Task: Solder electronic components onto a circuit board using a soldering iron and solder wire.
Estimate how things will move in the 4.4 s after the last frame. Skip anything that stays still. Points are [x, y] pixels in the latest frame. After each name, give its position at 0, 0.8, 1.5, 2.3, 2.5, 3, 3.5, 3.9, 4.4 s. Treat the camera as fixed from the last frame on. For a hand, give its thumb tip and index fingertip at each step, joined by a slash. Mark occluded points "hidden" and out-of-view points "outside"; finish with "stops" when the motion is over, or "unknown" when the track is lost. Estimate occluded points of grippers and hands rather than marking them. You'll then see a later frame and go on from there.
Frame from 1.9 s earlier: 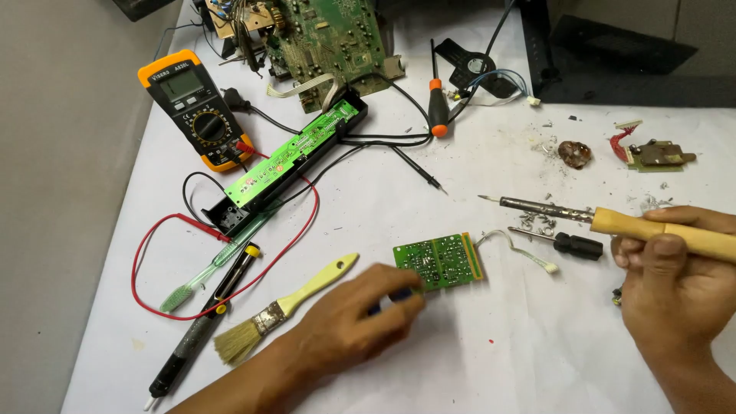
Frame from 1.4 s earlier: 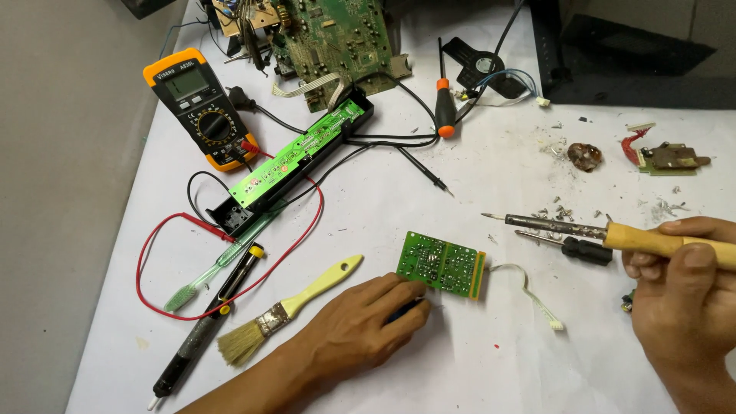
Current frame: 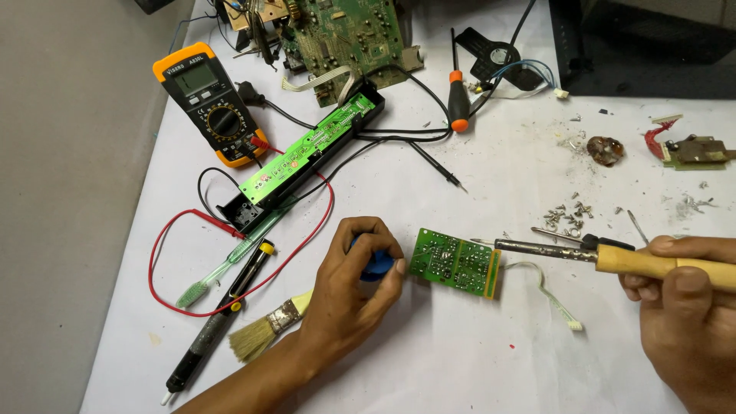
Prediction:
wooden-handled soldering iron: [611, 259] [596, 267] [642, 233] [564, 290] [559, 290] stops
blue spool of solder wire: [376, 262] [379, 258] [377, 256] [394, 260] stops
left hand: [402, 262]/[397, 256] [414, 270]/[414, 260] [403, 263]/[400, 249] [403, 277]/[424, 256] [409, 277]/[424, 256] [406, 276]/[423, 257] [409, 277]/[424, 256] stops
right hand: [689, 265]/[661, 255] [670, 278]/[643, 260] [733, 232]/[695, 230] [608, 302]/[613, 285] [599, 302]/[601, 294] [595, 300]/[598, 286] [595, 304]/[589, 289] stops

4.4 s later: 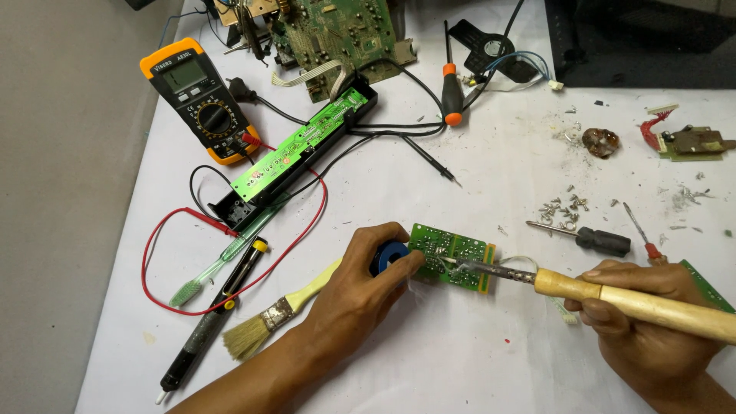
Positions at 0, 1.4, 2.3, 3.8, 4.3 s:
wooden-handled soldering iron: [550, 283] [730, 171] [706, 160] [558, 265] [551, 275]
blue spool of solder wire: [391, 258] [388, 282] [384, 279] [382, 268] [382, 270]
left hand: [407, 273]/[419, 253] [411, 279]/[413, 270] [407, 273]/[407, 266] [406, 265]/[403, 250] [407, 268]/[404, 250]
right hand: [588, 297]/[582, 281] outside outside [607, 266]/[617, 258] [589, 274]/[594, 277]

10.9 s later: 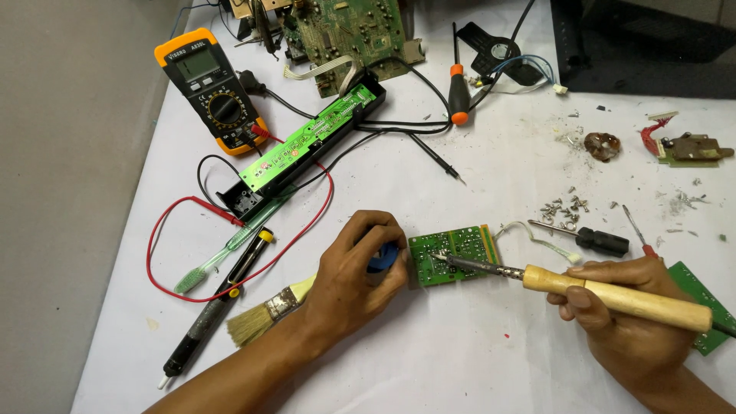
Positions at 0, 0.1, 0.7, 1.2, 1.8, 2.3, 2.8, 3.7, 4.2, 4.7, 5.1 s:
wooden-handled soldering iron: [537, 278] [537, 278] [552, 275] [566, 266] [572, 259] [569, 259] [571, 257] [548, 301] [564, 284] [587, 263] [601, 264]
blue spool of solder wire: [383, 255] [382, 256] [371, 239] [365, 236] [366, 236] [369, 236] [365, 237] [434, 348] [437, 344] [444, 328] [453, 335]
left hand: [401, 252]/[401, 242] [401, 250]/[399, 242] [397, 242]/[399, 230] [388, 233]/[388, 221] [393, 242]/[397, 233] [397, 243]/[401, 232] [401, 242]/[403, 234] [466, 360]/[471, 346] [467, 357]/[463, 335] [445, 337]/[470, 306] [443, 348]/[472, 308]
right hand: [574, 286]/[580, 270] [573, 284]/[581, 271] [594, 278]/[593, 275] [616, 270]/[613, 265] [622, 260]/[618, 258] [616, 256]/[614, 257] [619, 255]/[614, 253] [489, 379]/[552, 366] [514, 366]/[560, 336] [521, 338]/[582, 319] [524, 337]/[589, 321]

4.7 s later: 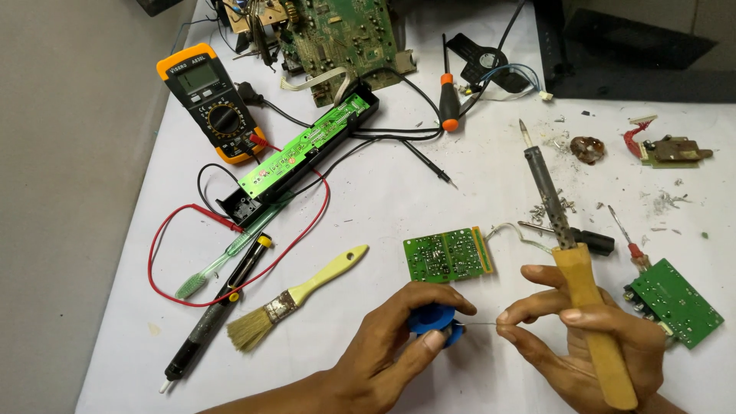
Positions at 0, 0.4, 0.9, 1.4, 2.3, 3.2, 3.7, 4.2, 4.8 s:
wooden-handled soldering iron: [572, 260] [584, 260] [594, 264] [579, 283] [530, 280] [548, 280] [555, 271] [566, 254] [563, 252]
blue spool of solder wire: [436, 324] [443, 330] [447, 328] [448, 332] [459, 335] [460, 338] [462, 331] [470, 329] [464, 309]
left hand: [437, 332]/[460, 303] [434, 342]/[462, 304] [451, 348]/[462, 299] [457, 364]/[467, 310] [445, 346]/[478, 310] [446, 340]/[485, 315] [442, 335]/[479, 306] [440, 331]/[475, 299] [434, 319]/[464, 287]
right hand: [511, 334]/[567, 313] [514, 333]/[574, 315] [520, 332]/[591, 319] [561, 362]/[564, 308] [494, 359]/[534, 330] [507, 354]/[552, 331] [513, 339]/[552, 320] [521, 319]/[555, 303] [515, 326]/[553, 296]

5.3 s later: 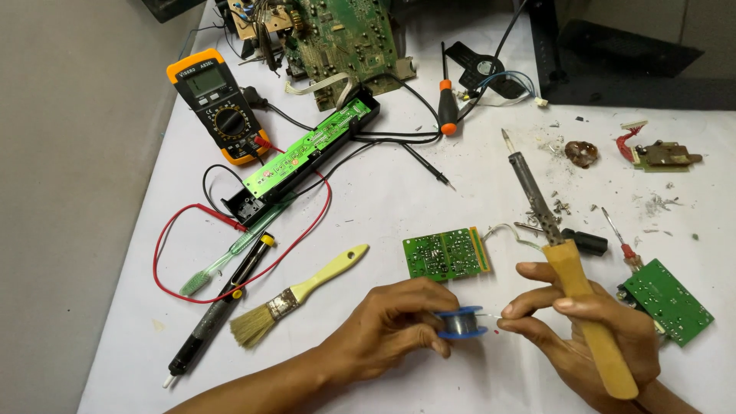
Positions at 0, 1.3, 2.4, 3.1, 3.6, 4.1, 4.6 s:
wooden-handled soldering iron: [562, 256] [528, 259] [519, 275] [540, 274] [532, 270] [530, 275] [536, 284]
blue spool of solder wire: [461, 323] [449, 322] [452, 322] [440, 311] [454, 337] [453, 334] [449, 341]
left hand: [447, 336]/[460, 316] [461, 358]/[444, 333] [470, 343]/[461, 298] [467, 343]/[448, 292] [470, 358]/[468, 308] [455, 342]/[459, 303] [460, 363]/[456, 311]
right hand: [512, 336]/[555, 300] [496, 327]/[529, 309] [487, 344]/[516, 322] [570, 341]/[554, 322] [487, 363]/[524, 344] [482, 363]/[518, 346] [518, 349]/[481, 293]

